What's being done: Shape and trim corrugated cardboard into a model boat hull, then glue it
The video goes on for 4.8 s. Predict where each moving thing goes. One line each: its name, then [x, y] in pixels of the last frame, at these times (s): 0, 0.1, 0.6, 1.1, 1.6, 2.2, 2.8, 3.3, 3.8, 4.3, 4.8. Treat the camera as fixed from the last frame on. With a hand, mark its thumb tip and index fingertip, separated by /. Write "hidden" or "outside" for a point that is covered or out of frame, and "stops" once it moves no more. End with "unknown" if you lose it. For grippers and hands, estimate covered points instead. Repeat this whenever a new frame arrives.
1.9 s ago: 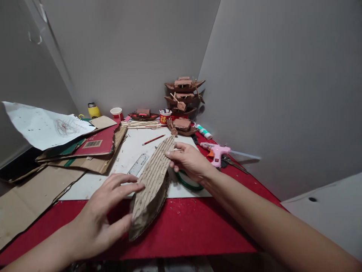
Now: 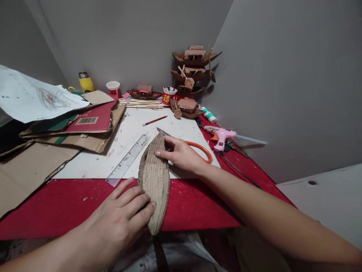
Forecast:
cardboard boat hull: [153, 184] [154, 183] [153, 185] [153, 184] [162, 178] [161, 195] [163, 183] [161, 186] [158, 187] [158, 191] [159, 195]
leaf-shaped corrugated cardboard panel: [154, 184] [155, 183] [154, 184] [154, 183] [162, 178] [161, 195] [163, 183] [161, 186] [158, 187] [158, 190] [159, 194]
left hand: [146, 218]/[158, 208] [146, 217]/[158, 207] [146, 212]/[159, 207] [146, 210]/[161, 207] [143, 221]/[172, 206] [164, 166]/[162, 169] [165, 156]/[164, 159] [163, 160]/[162, 162] [161, 157]/[160, 162] [158, 158]/[160, 161] [161, 161]/[163, 165]
right hand: [156, 153]/[152, 142] [156, 153]/[151, 148] [154, 155]/[149, 147] [153, 155]/[148, 146] [163, 150]/[157, 140] [163, 160]/[153, 148] [166, 153]/[159, 146] [167, 141]/[165, 135] [168, 143]/[164, 130] [167, 146]/[168, 145] [164, 148]/[163, 143]

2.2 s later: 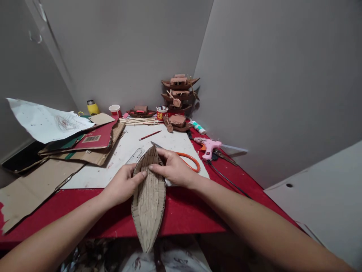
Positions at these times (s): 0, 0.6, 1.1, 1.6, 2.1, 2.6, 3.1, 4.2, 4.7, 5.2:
cardboard boat hull: [149, 198] [152, 188] [150, 192] [148, 192] [147, 195] [148, 199] [148, 193] [135, 168] [137, 170] [134, 168]
leaf-shaped corrugated cardboard panel: [149, 198] [152, 188] [150, 192] [148, 192] [147, 195] [148, 198] [148, 193] [136, 168] stops
left hand: [151, 173]/[151, 177] [153, 166]/[153, 169] [152, 170]/[153, 171] [150, 167]/[151, 171] [148, 168]/[151, 171] [149, 170]/[152, 173] [147, 166]/[154, 165] [124, 150]/[130, 147] [124, 155]/[129, 147] [125, 150]/[130, 147]
right hand: [150, 168]/[143, 159] [153, 163]/[148, 158] [153, 153]/[152, 149] [154, 155]/[151, 144] [153, 157]/[153, 157] [151, 159]/[150, 155] [151, 161]/[151, 140] [143, 186]/[137, 174] [141, 184]/[136, 175] [140, 181]/[137, 170]

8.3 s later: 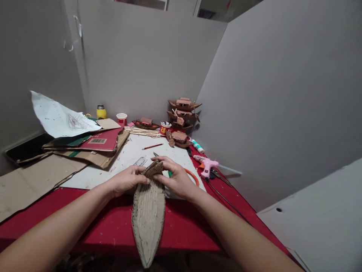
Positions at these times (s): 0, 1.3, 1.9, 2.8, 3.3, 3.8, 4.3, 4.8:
cardboard boat hull: [148, 214] [128, 160] [121, 152] stops
leaf-shaped corrugated cardboard panel: [149, 212] [157, 155] [123, 152] [107, 143] [104, 146] [108, 149] [111, 150] [120, 152]
scissors with green and orange handles: [178, 172] [178, 172] [178, 172] [182, 170] [182, 187] [177, 187] [179, 190] [182, 193]
left hand: [152, 183]/[155, 178] [119, 150]/[120, 139] [150, 155]/[149, 155] [131, 146]/[132, 155] [132, 146]/[134, 159] [135, 150]/[139, 164] [137, 151]/[141, 168] [143, 158]/[144, 180]
right hand: [156, 176]/[153, 172] [178, 149]/[180, 147] [159, 163]/[160, 159] [179, 183]/[181, 181] [178, 204]/[176, 190] [171, 201]/[171, 193] [170, 196]/[179, 200] [174, 200]/[182, 202]

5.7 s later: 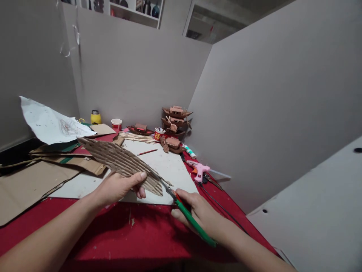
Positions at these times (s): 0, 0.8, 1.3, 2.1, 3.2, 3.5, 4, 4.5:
leaf-shaped corrugated cardboard panel: [122, 162] [127, 166] [115, 171] [132, 202] [138, 206] [139, 211] [135, 216] [136, 222]
scissors with green and orange handles: [180, 204] [179, 206] [184, 170] [180, 172] [158, 201] [160, 201] [160, 202] [162, 200]
left hand: [148, 174]/[145, 198] [151, 178]/[149, 203] [150, 179]/[153, 185] [143, 163]/[141, 166] [135, 161]/[134, 162] [139, 164]/[141, 163] [138, 162]/[142, 164] [144, 168]/[150, 167]
right hand: [171, 211]/[180, 211] [169, 212]/[179, 212] [162, 180]/[169, 177] [169, 177]/[171, 181] [150, 210]/[152, 212] [149, 210]/[155, 207] [150, 209]/[158, 208] [153, 206]/[160, 206]

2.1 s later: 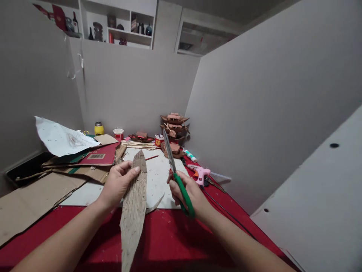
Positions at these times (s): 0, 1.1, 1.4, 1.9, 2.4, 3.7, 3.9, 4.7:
leaf-shaped corrugated cardboard panel: [135, 204] [140, 207] [141, 212] [138, 217] [138, 221] [113, 178] [123, 170] [125, 180]
scissors with green and orange handles: [176, 175] [158, 203] [160, 204] [160, 204] [163, 203] [179, 183] [185, 181] [185, 181]
left hand: [143, 169]/[141, 171] [136, 167]/[135, 169] [139, 169]/[141, 169] [138, 168]/[142, 169] [144, 173]/[149, 172] [114, 154]/[110, 157] [119, 150]/[115, 153] [125, 157]/[126, 158]
right hand: [167, 180]/[169, 184] [152, 212]/[154, 215] [151, 212]/[157, 210] [152, 212]/[159, 211] [155, 209]/[162, 209] [180, 181]/[182, 180] [153, 189]/[150, 179] [134, 175]/[135, 171]

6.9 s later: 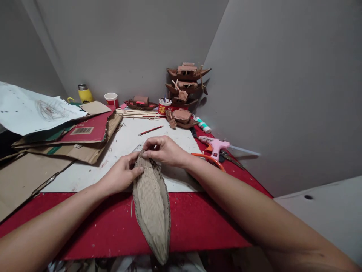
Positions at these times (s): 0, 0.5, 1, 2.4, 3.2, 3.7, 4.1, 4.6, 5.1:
cardboard boat hull: [152, 207] [149, 207] [149, 215] [154, 219] [158, 221] [158, 202] [177, 159] [179, 161] hidden
leaf-shaped corrugated cardboard panel: [152, 206] [148, 205] [151, 206] [149, 209] [149, 214] [149, 188] [168, 153] stops
left hand: [146, 171]/[153, 156] [147, 169]/[148, 151] [148, 165]/[149, 160] [148, 162]/[152, 162] [150, 171]/[153, 152] [155, 170]/[154, 154] [153, 178]/[149, 155] [154, 185]/[154, 163] [156, 180]/[151, 174]
right hand: [143, 155]/[144, 156] [145, 160]/[145, 151] [149, 158]/[144, 150] [154, 163]/[153, 159] [154, 170]/[153, 171] [164, 156]/[162, 155] [191, 133]/[191, 127] [193, 136]/[196, 127] [184, 136]/[185, 127]

